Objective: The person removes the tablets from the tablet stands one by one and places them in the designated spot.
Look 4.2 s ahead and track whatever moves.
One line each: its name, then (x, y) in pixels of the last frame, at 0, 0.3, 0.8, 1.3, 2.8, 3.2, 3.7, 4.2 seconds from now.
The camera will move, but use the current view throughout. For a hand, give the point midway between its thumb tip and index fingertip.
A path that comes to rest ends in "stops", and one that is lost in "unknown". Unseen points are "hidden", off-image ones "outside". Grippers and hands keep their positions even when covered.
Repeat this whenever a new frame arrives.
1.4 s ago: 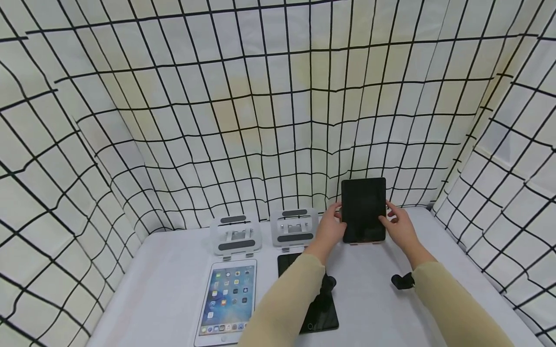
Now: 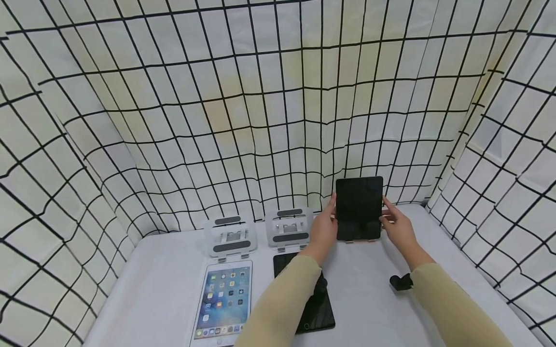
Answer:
black tablet: (359, 208) (360, 208) (357, 216) (358, 229) (377, 275) (379, 280) stops
left hand: (323, 205) (324, 206) (322, 212) (322, 225) (338, 268) (339, 274) stops
right hand: (371, 206) (372, 206) (369, 211) (368, 223) (387, 266) (388, 270) stops

